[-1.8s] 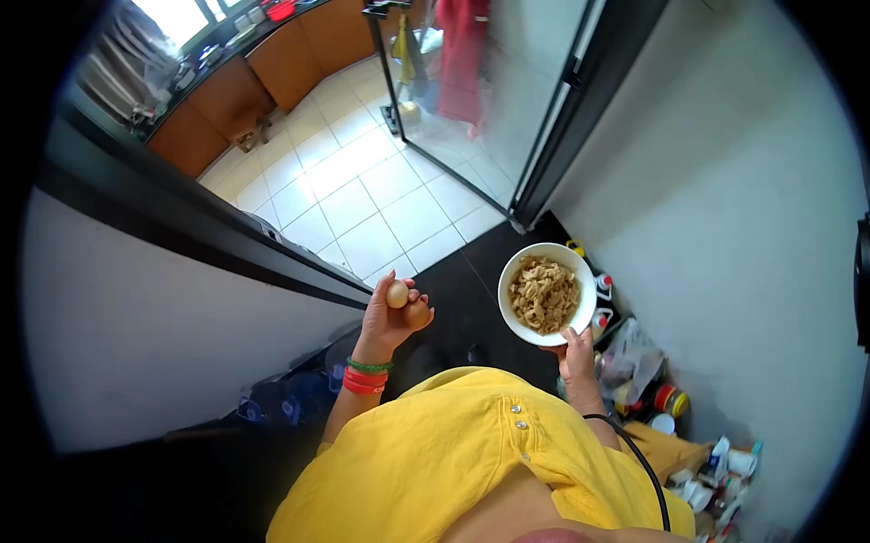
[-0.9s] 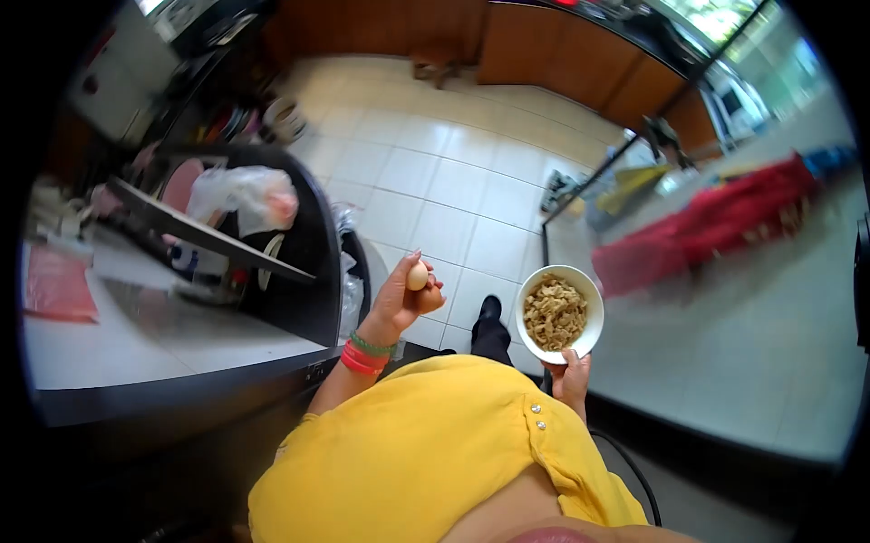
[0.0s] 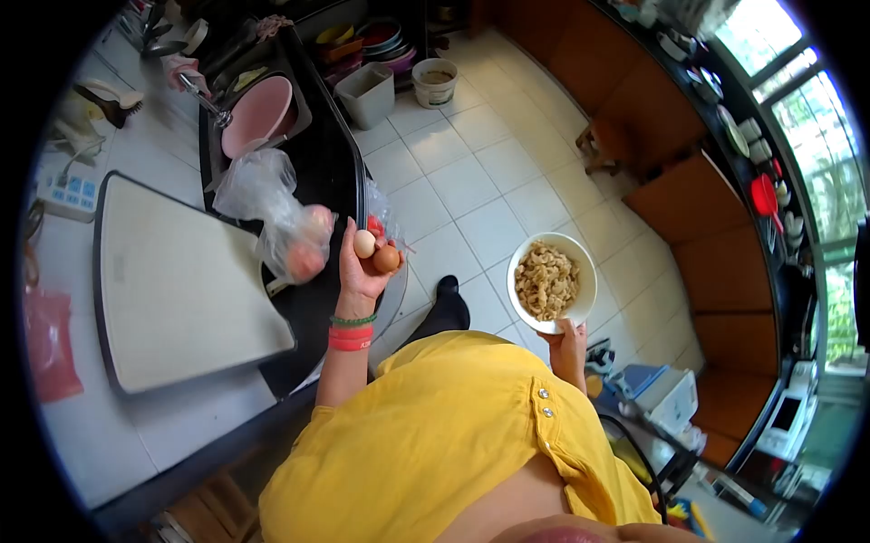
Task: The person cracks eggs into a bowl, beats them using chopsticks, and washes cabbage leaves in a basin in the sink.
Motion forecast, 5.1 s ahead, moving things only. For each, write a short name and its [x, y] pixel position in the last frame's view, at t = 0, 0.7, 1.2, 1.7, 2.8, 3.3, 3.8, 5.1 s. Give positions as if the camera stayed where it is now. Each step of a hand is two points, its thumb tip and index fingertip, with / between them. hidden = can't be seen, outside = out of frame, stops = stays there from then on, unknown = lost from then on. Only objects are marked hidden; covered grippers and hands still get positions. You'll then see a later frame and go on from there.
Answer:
white bowl of shredded food: [551, 282] [483, 67] [386, 16] [310, 13] [303, 7] stops
pale egg: [364, 243] [324, 113] [313, 72] [284, 58] [282, 60] [286, 63] [287, 66] [340, 32]
brown egg: [386, 258] [341, 114] [328, 70] [294, 55] [293, 55] [297, 57] [298, 60] [353, 30]
left hand: [351, 221]/[371, 237] [313, 106]/[325, 107] [303, 70]/[313, 67] [277, 58]/[283, 55] [273, 65]/[281, 59] [276, 68]/[286, 59] [278, 70]/[287, 63] [329, 31]/[336, 31]
right hand: [562, 319]/[566, 301] [502, 73]/[501, 72] [404, 10]/[400, 10] [321, 5]/[321, 2] [311, 4]/[314, 6] outside outside [448, 43]/[451, 48]

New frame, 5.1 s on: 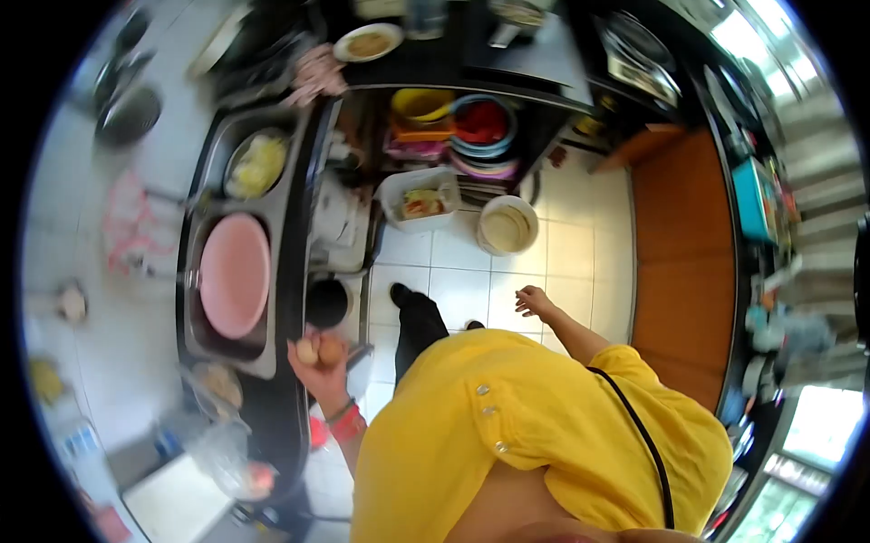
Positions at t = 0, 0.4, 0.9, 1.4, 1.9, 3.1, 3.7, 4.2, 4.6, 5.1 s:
pale egg: [307, 352] [447, 330] [638, 390] [684, 473] [710, 496] [710, 537] [709, 540] outside outside outside
brown egg: [330, 352] [468, 343] [630, 407] [672, 482] [702, 503] [702, 542] outside outside outside outside
left hand: [291, 341]/[305, 334] [436, 308]/[456, 319] [647, 376]/[643, 388] [692, 466]/[686, 471] [716, 492]/[710, 497] [715, 533]/[710, 536] [714, 536]/[709, 539] outside outside outside
right hand: [515, 292]/[516, 297] [605, 360]/[600, 363] [566, 467]/[559, 469] [640, 494]/[637, 492] [683, 525]/[682, 523] outside/[707, 542] outside outside outside outside

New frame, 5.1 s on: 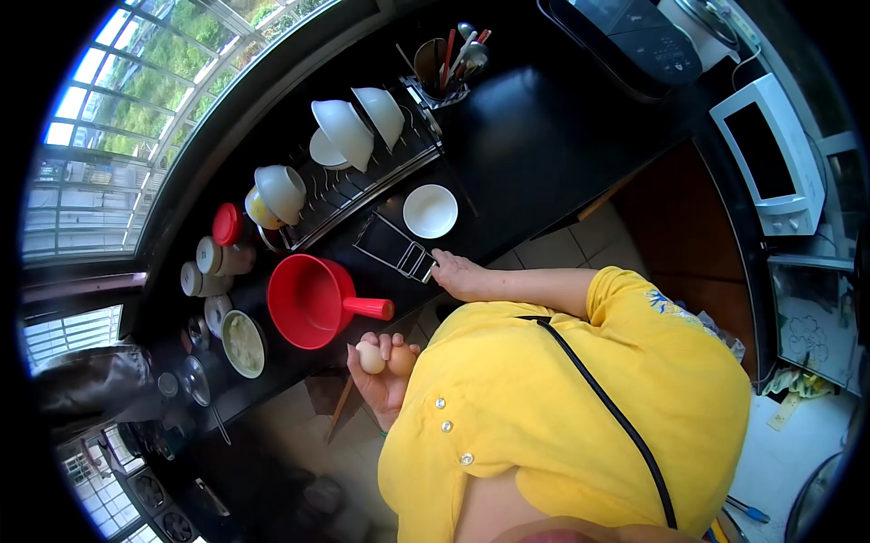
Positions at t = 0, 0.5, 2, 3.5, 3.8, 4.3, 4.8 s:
pale egg: [371, 357] [373, 345] [388, 349] outside outside outside outside
brown egg: [401, 360] [405, 349] [418, 353] outside outside outside outside
small white bowl: [430, 210] [430, 210] [430, 210] [421, 525] outside outside outside
metal dish clamp: [396, 247] [365, 263] [365, 263] [365, 263] hidden hidden hidden
pair of dark chopsticks: [461, 187] hidden [451, 157] [406, 539] outside outside outside
left hand: [349, 347]/[374, 346] [350, 335]/[375, 331] [369, 336]/[392, 337] outside outside outside outside
right hand: [440, 275]/[440, 272] [431, 196]/[426, 164] [449, 167]/[452, 167] [428, 532]/[419, 529] outside outside outside

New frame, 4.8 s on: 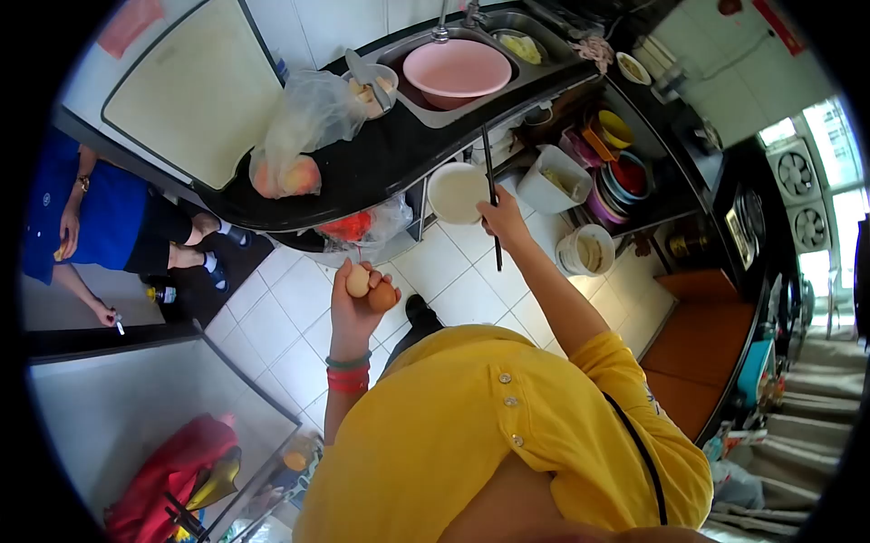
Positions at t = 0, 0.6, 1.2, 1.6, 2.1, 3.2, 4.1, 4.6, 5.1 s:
pale egg: [357, 281] [399, 151] [409, 137] [447, 87] [507, 50] [481, 35] [480, 39] [475, 40] [473, 33]
brown egg: [382, 296] [426, 156] [434, 141] [465, 95] [522, 59] [496, 42] [495, 46] [490, 47] [486, 40]
small white bowl: [458, 193] [419, 130] stops
pair of dark chopsticks: [492, 197] [450, 120] [416, 89] [447, 56] [494, 45] [467, 53] [466, 56] [480, 26] [484, 30]
left hand: [346, 261]/[366, 267] [382, 142]/[401, 140] [393, 131]/[410, 127] [437, 73]/[452, 77] [499, 42]/[516, 46] [476, 28]/[490, 32] [475, 31]/[488, 36] [470, 33]/[484, 37] [469, 24]/[483, 29]
right hand: [478, 205]/[480, 193] [438, 118]/[437, 117] [391, 72]/[391, 77] [441, 50]/[439, 52] [484, 48]/[484, 55] [439, 54]/[437, 57] [440, 61]/[438, 61] [473, 33]/[470, 41] [508, 10]/[508, 17]

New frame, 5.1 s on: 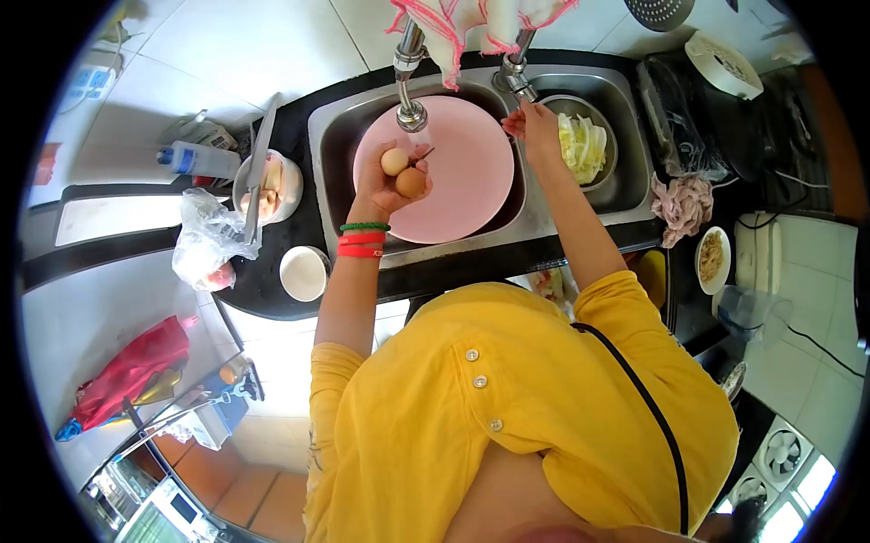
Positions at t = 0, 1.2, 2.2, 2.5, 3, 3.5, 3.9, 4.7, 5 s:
pale egg: [394, 162] [353, 250] [371, 170] [389, 168] [420, 164] hidden hidden hidden hidden
brown egg: [411, 182] [378, 268] [388, 188] [433, 181] [422, 187] [429, 200] [435, 190] [438, 188] [384, 194]
pair of dark chopsticks: [423, 155] [553, 222] [629, 216] [585, 93] [652, 103] [618, 99] [589, 97] [512, 158] [501, 99]
pink plastic basin: [434, 168] [434, 168] [510, 203] [508, 182] [536, 171] [526, 167] [508, 181] [481, 192] [461, 185]
left hand: [396, 141]/[426, 148] [340, 228]/[369, 227] [373, 158]/[379, 162] [430, 156]/[428, 154] [417, 155]/[428, 158] [430, 170]/[442, 170] [434, 174]/[433, 173] [425, 173]/[434, 176] [365, 181]/[374, 185]
right hand: [523, 98]/[516, 111] [515, 179]/[518, 193] [578, 161]/[601, 139] [569, 131]/[588, 123] [619, 130]/[628, 122] [610, 123]/[624, 117] [572, 126]/[580, 109] [526, 155]/[525, 118] [496, 125]/[516, 117]

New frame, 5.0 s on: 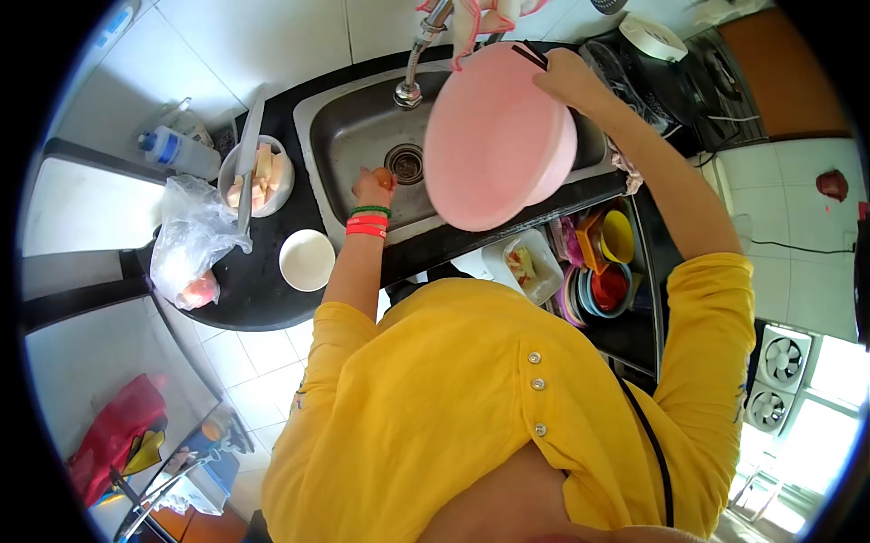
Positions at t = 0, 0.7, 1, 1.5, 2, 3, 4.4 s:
pale egg: hidden [369, 224] [371, 245] [376, 251] [327, 246] [283, 257] [277, 275]
brown egg: [383, 178] [386, 214] [388, 234] [392, 278] [346, 314] hidden hidden
pair of dark chopsticks: [537, 60] [506, 162] [468, 159] [416, 233] [344, 239] [326, 234] [313, 236]
pink plastic basin: [498, 136] [403, 141] [369, 167] [340, 245] stops
left hand: [364, 165]/[371, 171] [383, 232]/[371, 225] [384, 242]/[370, 236] [378, 246]/[383, 246] [366, 303]/[362, 293] [294, 277]/[274, 251] [276, 289]/[270, 274]
right hand: [537, 78]/[545, 76] [484, 127]/[489, 136] [454, 160]/[459, 164] [405, 244]/[387, 224] [340, 252]/[318, 236] [282, 256]/[278, 249] [306, 260]/[283, 258]

